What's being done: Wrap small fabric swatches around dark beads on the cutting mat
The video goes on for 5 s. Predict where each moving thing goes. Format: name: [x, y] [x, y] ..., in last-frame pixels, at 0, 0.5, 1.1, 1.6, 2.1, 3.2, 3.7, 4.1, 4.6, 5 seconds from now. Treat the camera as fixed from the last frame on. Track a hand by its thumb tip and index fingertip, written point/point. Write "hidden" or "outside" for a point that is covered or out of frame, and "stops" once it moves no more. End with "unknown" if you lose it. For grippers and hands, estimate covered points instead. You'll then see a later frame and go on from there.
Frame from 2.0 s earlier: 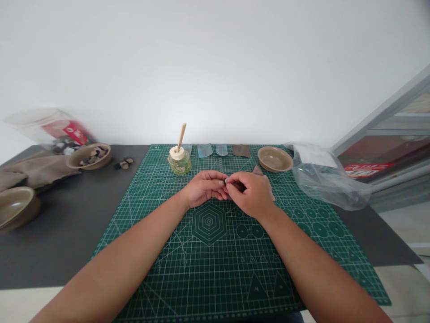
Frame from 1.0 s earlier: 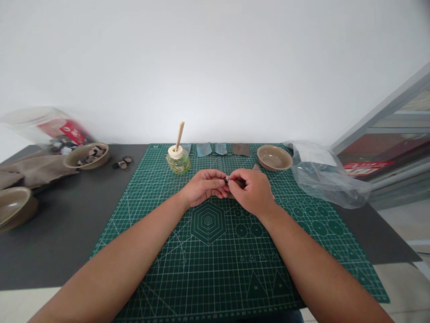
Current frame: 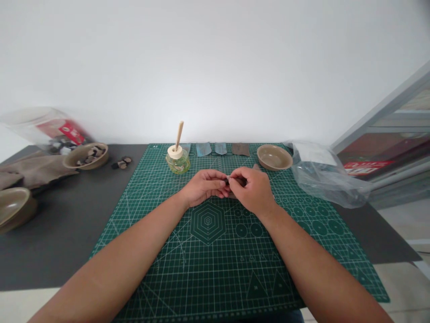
left hand: [227, 185]/[229, 180] [226, 185]/[230, 178] [222, 179]/[226, 169] [220, 180]/[225, 175] [221, 177]/[224, 172] [223, 177]/[224, 175] [223, 177]/[224, 175] [223, 174]/[223, 174] [224, 174]/[223, 177] [224, 180]/[225, 175]

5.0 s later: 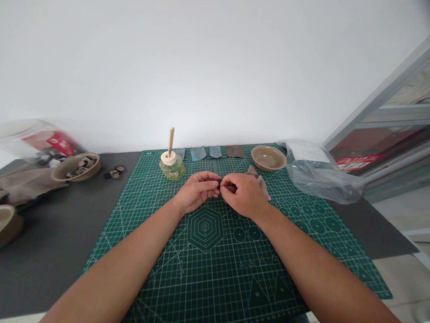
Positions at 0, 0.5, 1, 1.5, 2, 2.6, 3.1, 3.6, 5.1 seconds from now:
right hand: [224, 188]/[224, 191] [230, 181]/[228, 183] [226, 184]/[222, 184] [224, 181]/[220, 185] [226, 183]/[224, 182] [229, 182]/[225, 182] [227, 181]/[223, 182] stops

